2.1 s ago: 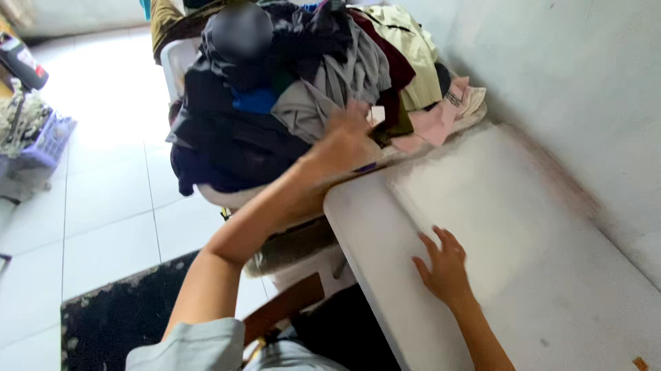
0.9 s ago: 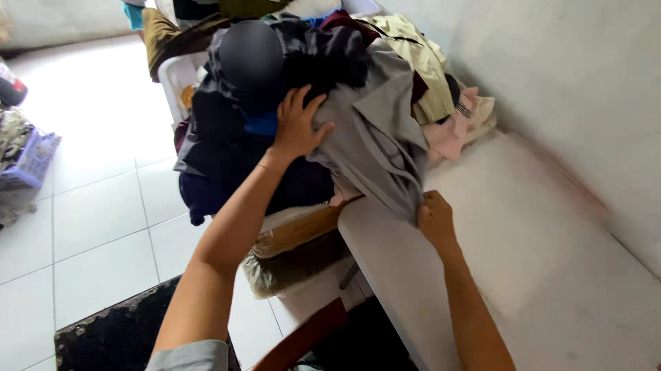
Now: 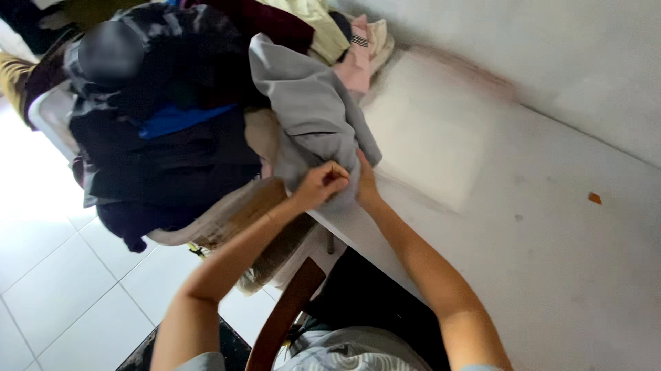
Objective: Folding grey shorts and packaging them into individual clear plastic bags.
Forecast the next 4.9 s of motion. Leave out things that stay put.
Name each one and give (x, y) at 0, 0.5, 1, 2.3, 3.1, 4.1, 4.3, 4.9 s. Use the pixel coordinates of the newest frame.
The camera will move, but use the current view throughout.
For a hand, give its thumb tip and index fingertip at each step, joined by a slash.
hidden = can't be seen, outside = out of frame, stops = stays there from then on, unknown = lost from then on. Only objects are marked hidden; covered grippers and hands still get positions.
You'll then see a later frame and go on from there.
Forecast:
grey shorts: (315, 118) (459, 202) (493, 230) (508, 259) (528, 231) (506, 257) (468, 254) (431, 212)
left hand: (348, 182)/(347, 178) (396, 200)/(394, 160) (458, 219)/(451, 208) (446, 246)/(464, 238) (456, 162)/(453, 168) (499, 237)/(516, 230) (474, 205)/(476, 217) (390, 131)/(382, 124)
right hand: (343, 156)/(351, 146) (544, 248)/(545, 224) (548, 267)/(554, 248) (602, 276)/(590, 264) (644, 276)/(634, 281) (576, 225)/(583, 206) (517, 266)/(540, 231) (590, 291)/(607, 282)

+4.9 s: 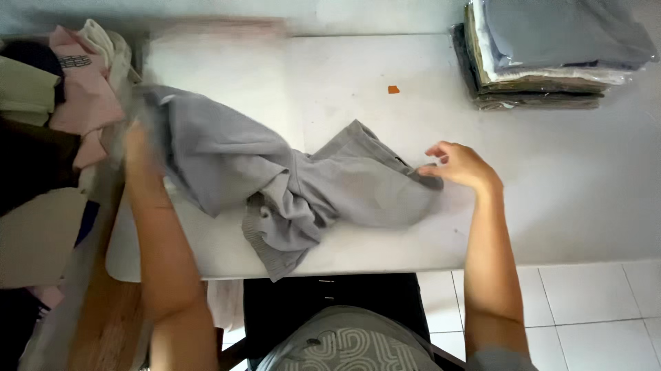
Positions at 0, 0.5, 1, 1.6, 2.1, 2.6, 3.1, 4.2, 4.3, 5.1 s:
grey shorts: (289, 180) (312, 181) (319, 179) (316, 203) (340, 180) (341, 179) (339, 182) (343, 195) (342, 179) (346, 172)
left hand: (187, 135)/(177, 132) (268, 206)/(265, 216) (255, 203)/(223, 188) (242, 194)/(228, 195) (232, 158)/(237, 141) (285, 151)/(271, 136) (279, 153)/(275, 143) (212, 139)/(226, 143) (202, 135)/(219, 117) (217, 104)/(236, 106)
right hand: (419, 174)/(428, 154) (397, 183)/(412, 174) (448, 152)/(464, 154) (370, 146)/(395, 134) (454, 116)/(460, 121) (302, 106)/(341, 83) (285, 166)/(282, 150) (479, 117)/(476, 117) (492, 102)/(487, 100) (463, 96)/(464, 103)

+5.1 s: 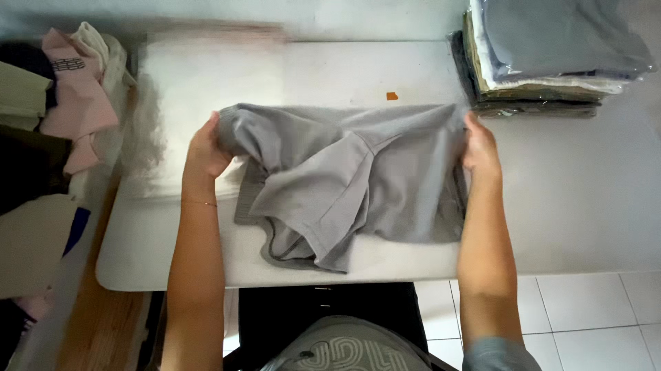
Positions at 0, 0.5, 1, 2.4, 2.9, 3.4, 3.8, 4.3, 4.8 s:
grey shorts: (346, 180) (347, 182) (339, 186) (341, 174) (340, 178) (340, 179) (343, 172) (344, 167) (343, 156)
left hand: (217, 111)/(237, 112) (252, 123)/(245, 135) (218, 166)/(219, 173) (224, 113)/(235, 107) (246, 125)/(245, 123) (216, 136)/(229, 149) (217, 152)/(232, 150) (247, 203)/(231, 210) (192, 165)/(197, 157)
right hand: (464, 106)/(465, 112) (443, 130)/(451, 125) (460, 185)/(462, 178) (456, 117)/(479, 97) (429, 185)/(452, 162) (387, 231)/(395, 182) (347, 142)/(344, 146) (435, 176)/(455, 180) (513, 185)/(514, 160)

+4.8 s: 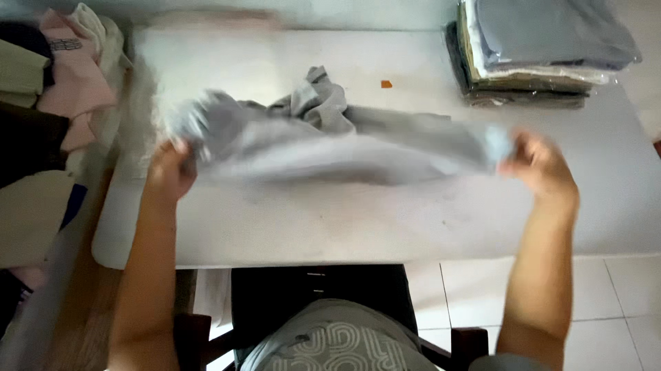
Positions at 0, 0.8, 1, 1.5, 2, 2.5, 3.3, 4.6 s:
grey shorts: (336, 139) (335, 181) (333, 180) (337, 178) (338, 173) (333, 158) (347, 168) (331, 165)
left hand: (188, 147)/(193, 139) (216, 114)/(216, 128) (244, 105)/(233, 122) (228, 115)/(235, 122) (227, 109)/(227, 107) (218, 89)/(218, 111) (225, 202)/(212, 219) (226, 218)/(216, 182)
right hand: (500, 168)/(501, 144) (427, 133)/(445, 139) (430, 125)/(440, 125) (447, 108)/(453, 113) (451, 100)/(458, 103) (442, 100)/(444, 99) (414, 178)/(417, 155) (420, 234)/(421, 192)

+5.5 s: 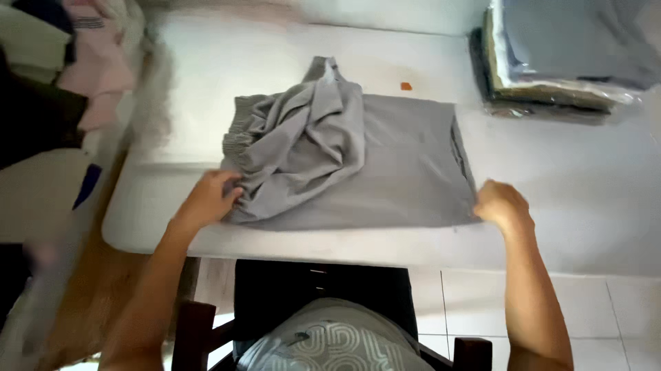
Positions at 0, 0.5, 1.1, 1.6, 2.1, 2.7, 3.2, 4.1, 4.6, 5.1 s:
left hand: (242, 189)/(239, 177) (248, 113)/(235, 125) (251, 109)/(234, 126) (248, 104)/(248, 106) (219, 98)/(225, 92) (240, 104)/(238, 108) (232, 94)/(235, 89) (247, 98)/(250, 102) (245, 95)/(248, 101) (236, 94)/(248, 95)
right hand: (471, 211)/(482, 202) (320, 102)/(337, 101) (483, 173)/(480, 176) (410, 108)/(421, 104) (515, 130)/(524, 133) (459, 145)/(464, 148) (451, 103)/(457, 107) (442, 148)/(448, 145) (443, 100)/(452, 114) (453, 99)/(451, 105)

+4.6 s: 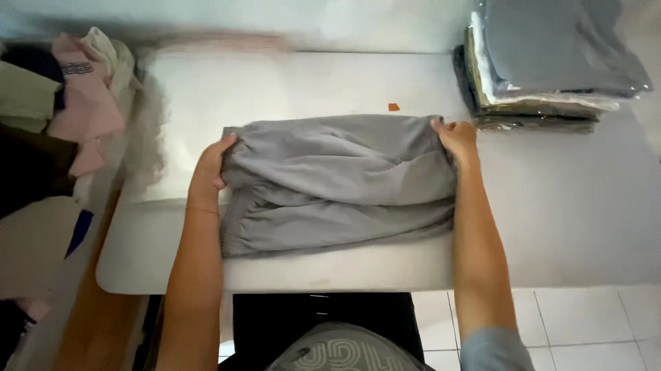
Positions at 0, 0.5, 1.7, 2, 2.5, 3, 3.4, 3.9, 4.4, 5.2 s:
left hand: (237, 131)/(241, 134) (229, 130)/(241, 129) (251, 143)/(244, 143) (244, 143)/(242, 146) (264, 139)/(253, 119) (280, 122)/(275, 122) (274, 123)/(265, 123) (287, 124)/(287, 113) (337, 161)/(330, 141) (353, 249)/(353, 246)
right hand: (432, 120)/(443, 133) (442, 118)/(441, 124) (439, 132)/(451, 133) (434, 158)/(442, 157) (434, 128)/(445, 128) (425, 125)/(437, 124) (440, 118)/(449, 117) (427, 113)/(435, 117) (430, 132)/(447, 128) (405, 169)/(392, 163)

